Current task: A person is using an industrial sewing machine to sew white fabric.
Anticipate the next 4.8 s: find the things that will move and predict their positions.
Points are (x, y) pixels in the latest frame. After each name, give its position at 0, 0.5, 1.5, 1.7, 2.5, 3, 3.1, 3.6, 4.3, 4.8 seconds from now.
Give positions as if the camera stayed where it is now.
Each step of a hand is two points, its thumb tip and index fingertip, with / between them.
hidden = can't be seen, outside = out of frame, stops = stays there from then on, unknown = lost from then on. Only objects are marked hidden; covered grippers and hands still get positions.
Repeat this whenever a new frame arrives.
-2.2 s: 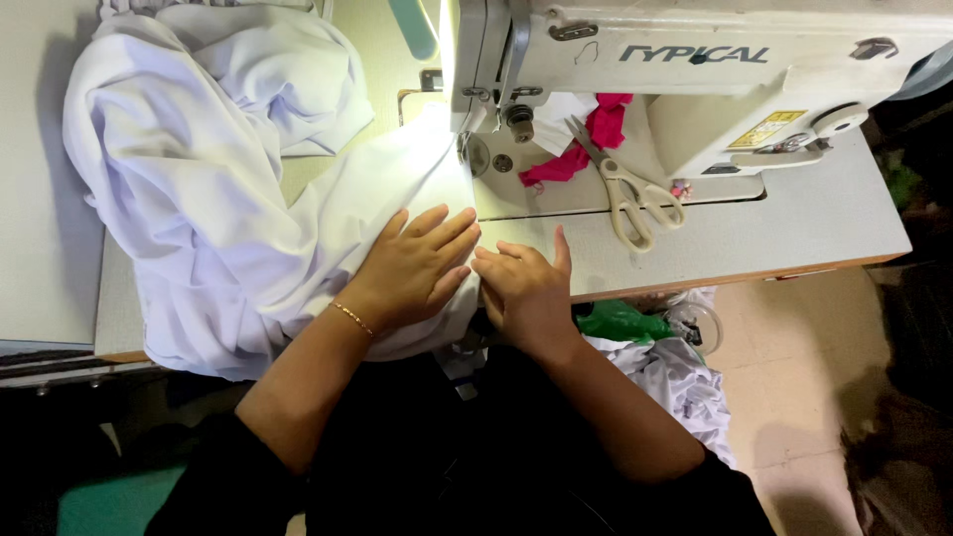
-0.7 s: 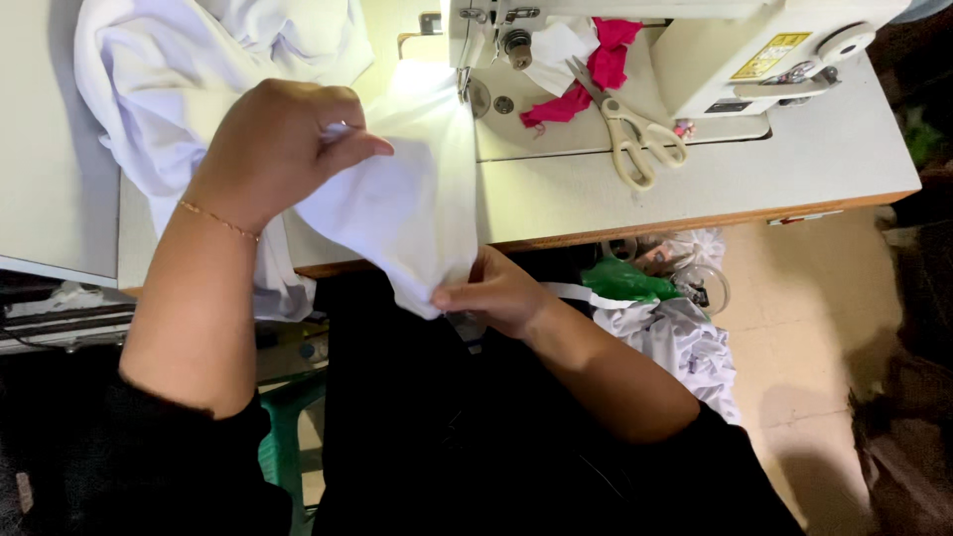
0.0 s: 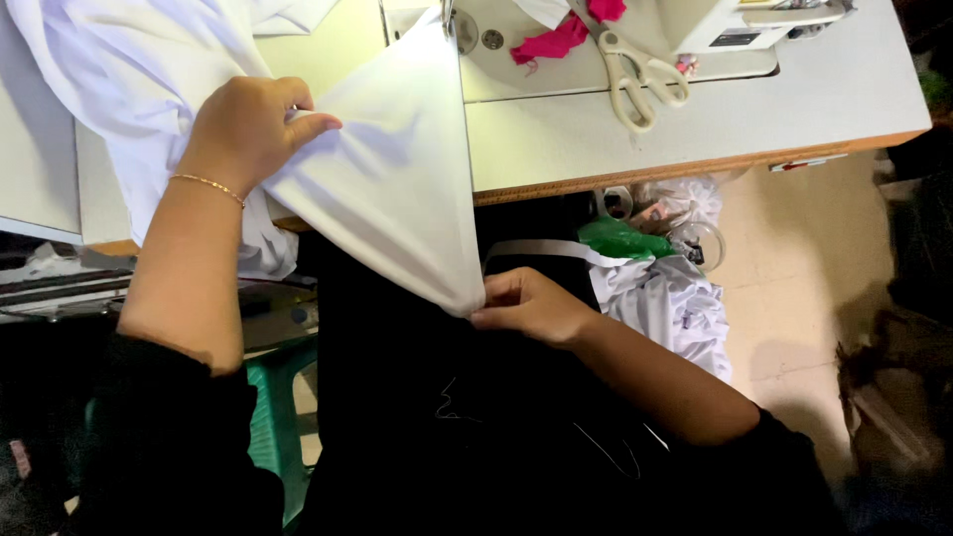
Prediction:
left hand: (336, 122)/(301, 121) (338, 126)/(309, 126) (448, 180)/(453, 156) (459, 183)/(467, 158) (483, 359)/(489, 281) (495, 337)/(485, 335) (492, 335)/(481, 335) (496, 333)/(484, 335) (515, 269)/(488, 237) (366, 220)/(373, 220)
right hand: (474, 326)/(456, 310) (478, 358)/(463, 340) (486, 366)/(490, 355) (491, 365)/(493, 355) (494, 362)/(493, 352) (499, 352)/(498, 346) (504, 355)/(499, 344) (506, 273)/(475, 260) (498, 267)/(481, 261) (478, 273)/(463, 260)

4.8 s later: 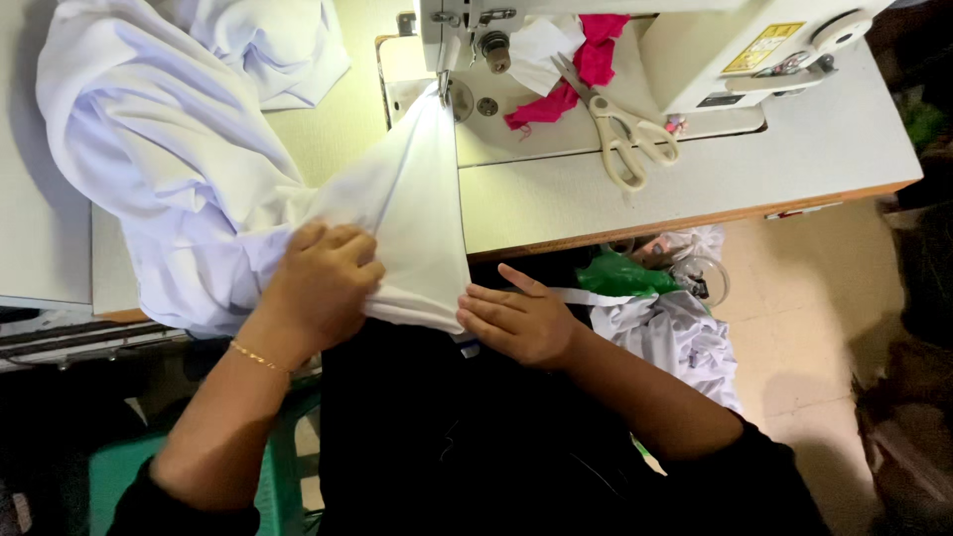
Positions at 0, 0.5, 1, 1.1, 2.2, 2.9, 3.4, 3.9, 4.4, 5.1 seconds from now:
white fabric garment: (246, 179) (241, 176) (234, 172) (235, 172) (228, 146) (223, 136) (231, 110) (230, 150) (226, 161) (225, 157)
left hand: (364, 278)/(372, 277) (465, 259)/(452, 200) (467, 281)/(468, 225) (463, 280)/(467, 225) (450, 195)/(456, 147) (434, 172)/(433, 132) (330, 149)/(308, 127) (412, 202)/(388, 202) (449, 279)/(447, 281) (460, 239)/(464, 219)
right hand: (474, 331)/(459, 318) (483, 331)/(467, 318) (468, 332)/(455, 319) (469, 334)/(455, 318) (474, 247)/(461, 231) (470, 195)/(458, 184) (509, 149)/(495, 150) (425, 301)/(413, 304) (460, 268)/(445, 248) (469, 282)/(460, 267)

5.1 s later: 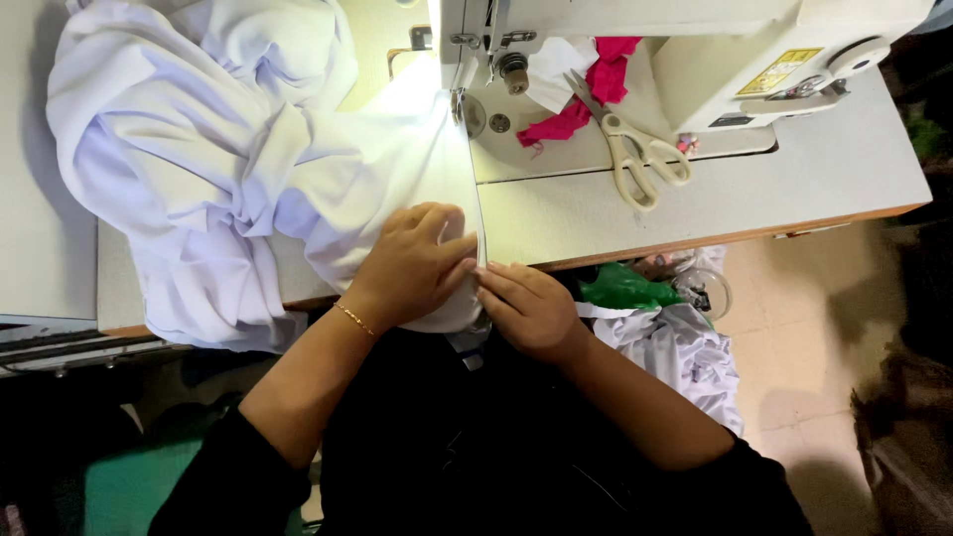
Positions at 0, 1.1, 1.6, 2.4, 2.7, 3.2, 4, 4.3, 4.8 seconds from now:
white fabric garment: (238, 179) (236, 153) (233, 147) (223, 135) (221, 133) (225, 134) (228, 132) (227, 127) (217, 135)
left hand: (471, 261)/(475, 240) (459, 241)/(475, 191) (453, 193)/(464, 150) (443, 215)/(459, 174) (443, 200)/(459, 161) (442, 196)/(458, 159) (439, 190)/(454, 152) (439, 183)/(451, 150) (454, 145)/(435, 108)
right hand: (481, 306)/(472, 290) (480, 246)/(472, 234) (475, 198)/(470, 190) (484, 223)/(461, 192) (484, 215)/(461, 180) (483, 213)/(463, 173) (486, 217)/(455, 168) (489, 211)/(462, 165) (736, 154)/(753, 111)

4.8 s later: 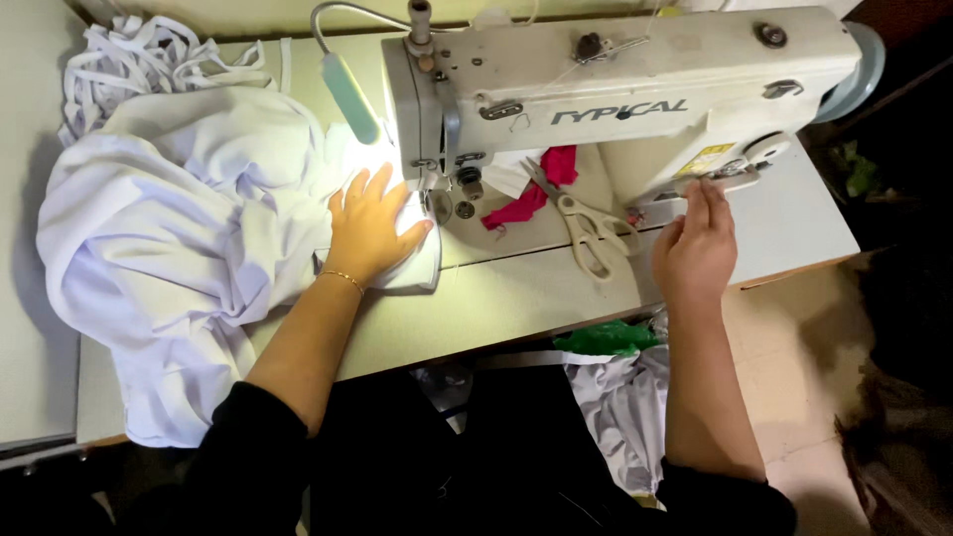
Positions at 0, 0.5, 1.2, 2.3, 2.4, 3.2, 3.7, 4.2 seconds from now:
cream-handled scissors: (579, 217) (579, 217) (579, 217) (579, 217) (579, 217) (575, 220) (553, 242) (547, 238)
left hand: (427, 227)/(407, 193) (428, 230)/(405, 195) (431, 232)/(406, 188) (434, 237)/(405, 190) (432, 236)/(405, 190) (428, 226)/(409, 204) (412, 224)/(413, 211) (408, 219)/(404, 224)
right hand: (683, 223)/(691, 188) (671, 240)/(671, 206) (695, 235)/(720, 180) (655, 266)/(647, 234) (627, 270)/(609, 256) (595, 258)/(599, 220) (570, 271)/(569, 233) outside/(885, 39)

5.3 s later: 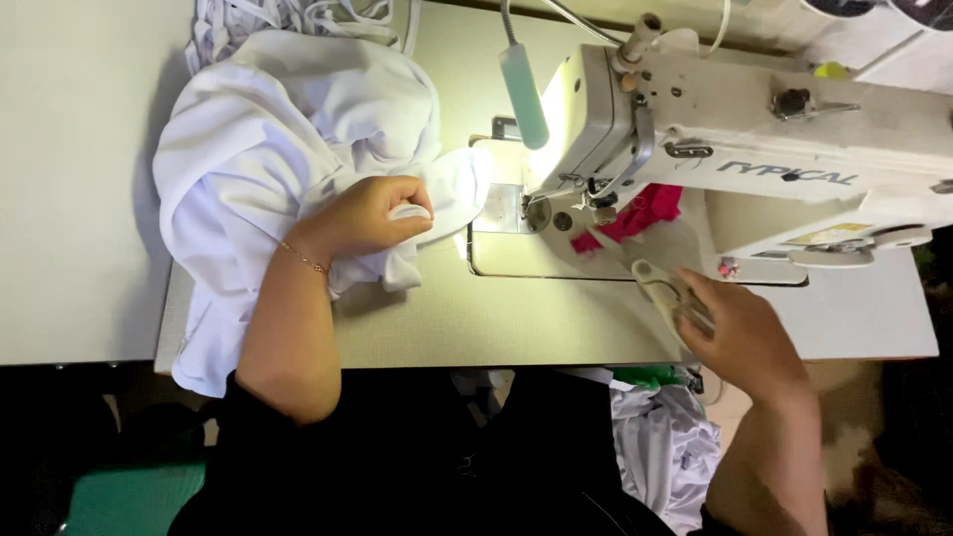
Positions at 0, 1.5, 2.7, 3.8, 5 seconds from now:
cream-handled scissors: (652, 280) (547, 268) (551, 280) (542, 316) (538, 316)
left hand: (426, 222)/(424, 216) (421, 218)/(434, 195) (429, 228)/(432, 222) (450, 238)/(448, 236) (452, 230)/(448, 236)
right hand: (680, 321)/(676, 270) (562, 313)/(568, 262) (565, 327)/(584, 274) (559, 354)/(542, 318) (546, 347)/(535, 317)

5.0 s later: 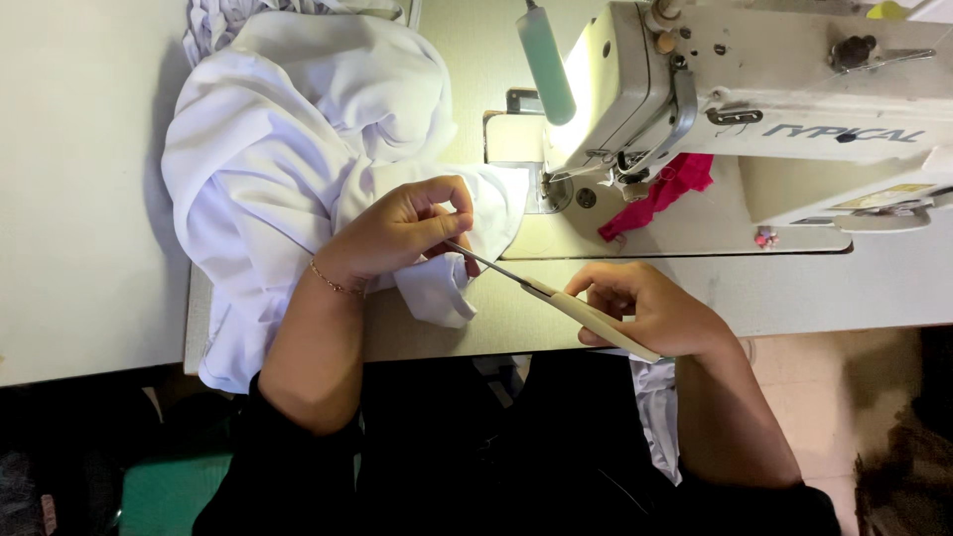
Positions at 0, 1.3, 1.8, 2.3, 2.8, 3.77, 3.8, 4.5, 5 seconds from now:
white fabric garment: (313, 171) (328, 174) (342, 173) (360, 206) (322, 204) (323, 202) (324, 203) (350, 187) (356, 211)
cream-handled scissors: (563, 302) (696, 231) stops
left hand: (470, 218)/(466, 224) (342, 253)/(323, 212) (362, 136)/(357, 134) (311, 107)/(202, 57) (219, 106)/(206, 107) (506, 232)/(497, 187) (504, 226)/(493, 183) (492, 215)/(469, 233) (347, 163)/(278, 79)
right hand: (574, 335)/(560, 303) (484, 201)/(468, 190) (330, 329)/(348, 307) (462, 282)/(466, 245) (549, 324)/(551, 292) (587, 241)/(552, 204) (590, 238)/(556, 201) (619, 232)/(612, 224) (564, 299)/(569, 250)

